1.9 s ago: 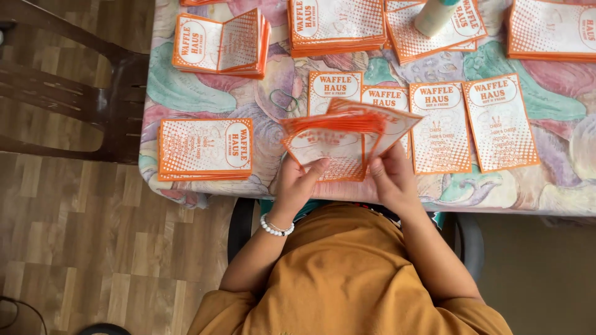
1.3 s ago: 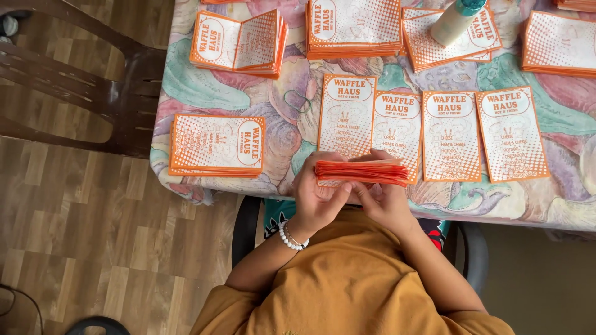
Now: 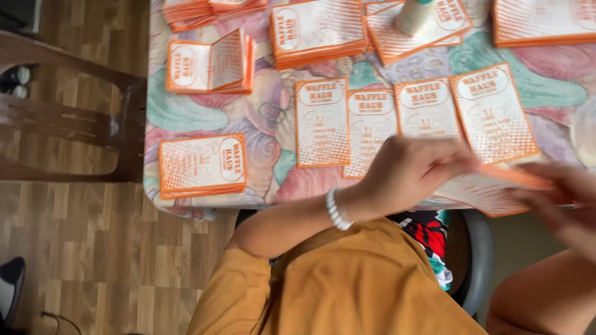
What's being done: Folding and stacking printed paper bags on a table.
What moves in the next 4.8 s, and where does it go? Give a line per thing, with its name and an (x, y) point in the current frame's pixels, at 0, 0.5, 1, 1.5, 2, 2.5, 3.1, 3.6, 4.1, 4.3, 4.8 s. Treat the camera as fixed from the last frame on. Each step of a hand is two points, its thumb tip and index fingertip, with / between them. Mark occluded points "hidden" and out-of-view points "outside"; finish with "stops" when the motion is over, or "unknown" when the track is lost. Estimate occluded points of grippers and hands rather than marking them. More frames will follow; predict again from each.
bunch of orange and white printed paper bags: (503, 184) outside outside (446, 60) (370, 75) (327, 21) outside outside outside outside (330, 4)
left hand: (474, 166)/(477, 163) outside outside (394, 81)/(390, 87) (302, 86)/(320, 46) (281, 16)/(289, 13) outside outside outside outside (287, 11)/(272, 2)
right hand: (522, 191)/(528, 167) outside outside (486, 70)/(517, 49) (413, 68)/(430, 63) (374, 12)/(364, 6) outside outside outside outside outside

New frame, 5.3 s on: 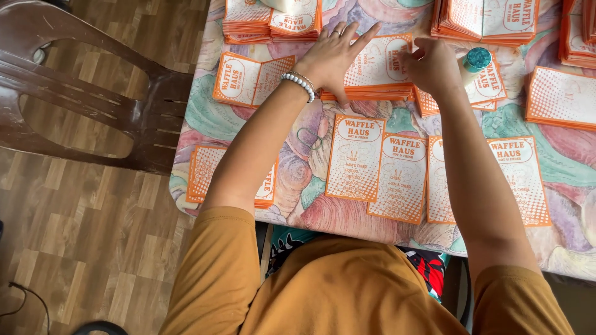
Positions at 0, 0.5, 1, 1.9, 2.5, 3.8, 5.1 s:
left hand: (344, 114)/(378, 25) (340, 109)/(371, 29) (333, 106)/(362, 30) (366, 71)/(359, 41) (353, 74)/(353, 41) (363, 82)/(349, 14) (372, 91)/(371, 32)
right hand: (402, 52)/(420, 63) (389, 106)/(375, 14) (392, 103)/(366, 22) (360, 69)/(359, 42) (370, 57)/(368, 38) (382, 102)/(396, 10) (363, 73)/(367, 46)

